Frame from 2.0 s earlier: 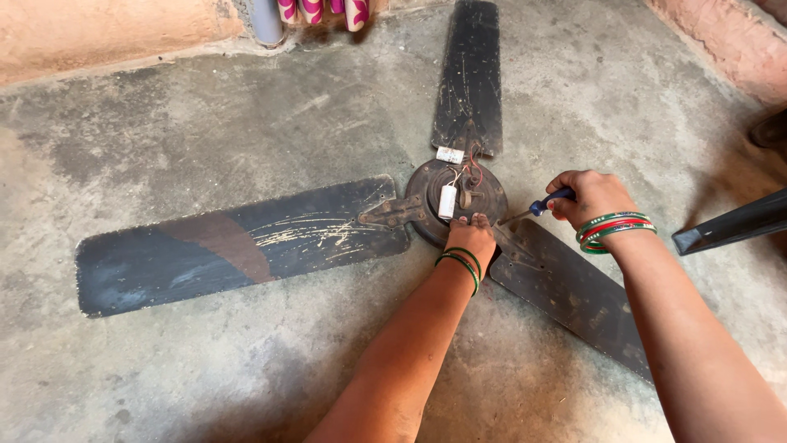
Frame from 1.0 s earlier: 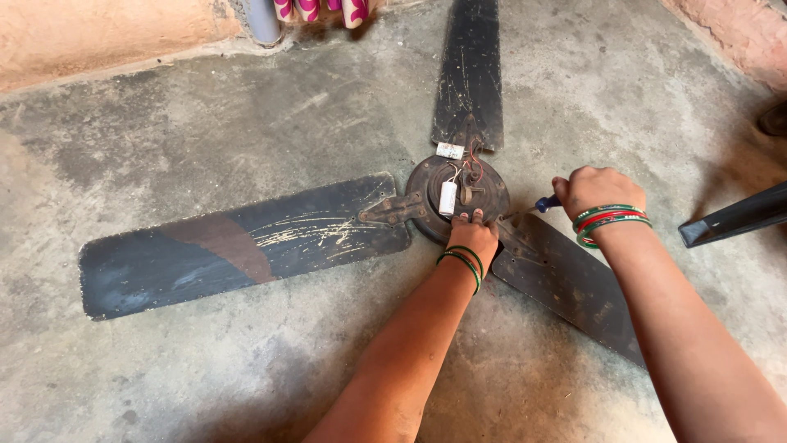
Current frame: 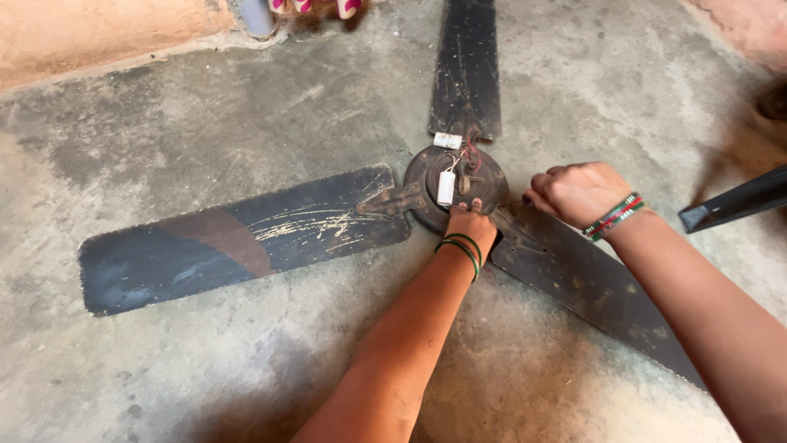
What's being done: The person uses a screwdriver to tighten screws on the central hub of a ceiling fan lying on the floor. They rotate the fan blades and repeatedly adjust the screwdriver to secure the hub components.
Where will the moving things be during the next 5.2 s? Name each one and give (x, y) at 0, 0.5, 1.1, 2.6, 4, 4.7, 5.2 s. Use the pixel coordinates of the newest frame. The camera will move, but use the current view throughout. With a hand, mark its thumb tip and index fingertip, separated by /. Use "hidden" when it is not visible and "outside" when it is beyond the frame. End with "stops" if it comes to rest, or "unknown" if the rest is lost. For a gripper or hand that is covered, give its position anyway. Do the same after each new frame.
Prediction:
blue-handled screwdriver: (528, 198) (536, 196) (527, 202) (523, 206) (524, 207) (509, 207) (511, 199)
left hand: (482, 237)/(480, 228) (481, 237)/(481, 227) (481, 240)/(482, 224) (486, 235)/(488, 214) (486, 236)/(484, 226) (481, 238)/(478, 235) (478, 240)/(479, 242)
right hand: (532, 195)/(548, 194) (539, 193)/(557, 185) (533, 202)/(553, 192) (533, 209)/(546, 197) (536, 208)/(550, 202) (511, 198)/(529, 192) (506, 187)/(518, 189)

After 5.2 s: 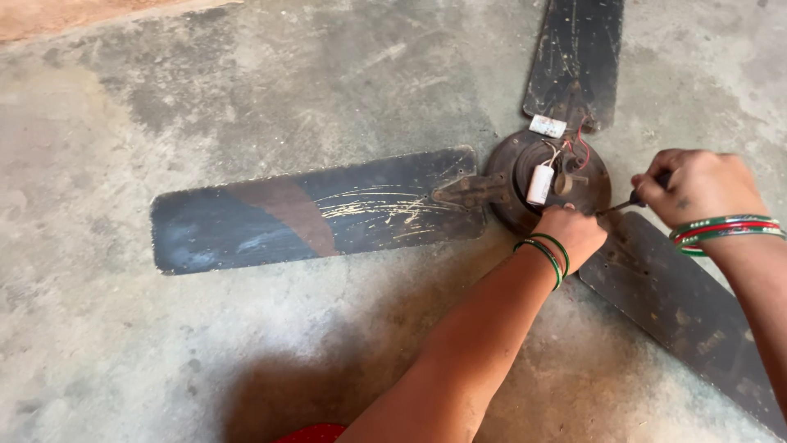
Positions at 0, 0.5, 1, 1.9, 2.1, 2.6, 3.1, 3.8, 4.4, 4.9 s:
blue-handled screwdriver: (638, 198) (639, 202) (691, 169) (710, 164) (697, 166) (694, 170) (686, 177) (706, 172) (688, 176) (711, 170)
left hand: (580, 238)/(580, 241) (575, 258)/(577, 238) (666, 189)/(681, 147) (688, 177)/(711, 161) (683, 190)/(679, 168) (679, 202)/(667, 176) (685, 199)/(668, 173) (701, 199)/(689, 179) (698, 199)/(678, 171) (704, 199)/(697, 168)
right hand: (635, 184)/(650, 187) (629, 181)/(655, 178) (676, 169)/(688, 166) (707, 166)/(706, 177) (702, 175)/(702, 175) (702, 179)/(715, 163) (709, 164)/(721, 170) (723, 186)/(714, 162) (716, 166)/(724, 164) (722, 179)/(721, 162)

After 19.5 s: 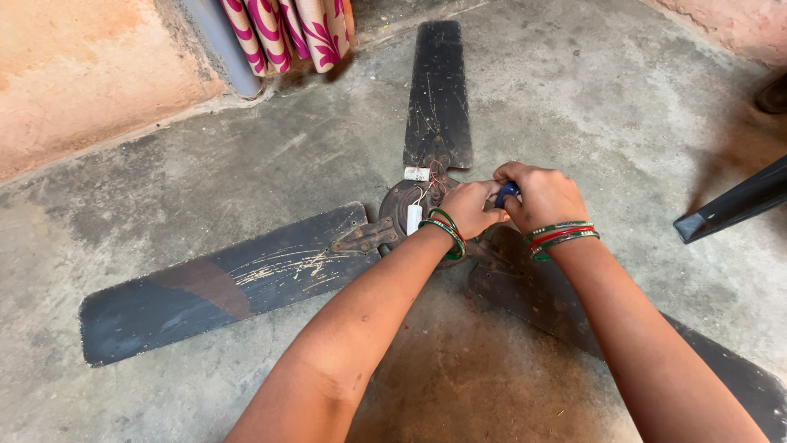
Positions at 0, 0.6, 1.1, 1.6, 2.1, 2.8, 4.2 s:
blue-handled screwdriver: (505, 193) (468, 184) (460, 202) (457, 206) (466, 214) (453, 228) (480, 218)
left hand: (507, 216)/(504, 199) (479, 201)/(466, 182) (473, 213)/(463, 200) (470, 219)/(462, 203) (481, 227)/(473, 212) (466, 244)/(456, 225) (481, 235)/(481, 202)
right hand: (504, 197)/(499, 175) (499, 227)/(503, 219) (483, 245)/(485, 231) (488, 239)/(489, 237) (515, 235)/(505, 230) (468, 291)/(470, 291) (476, 237)/(481, 221)

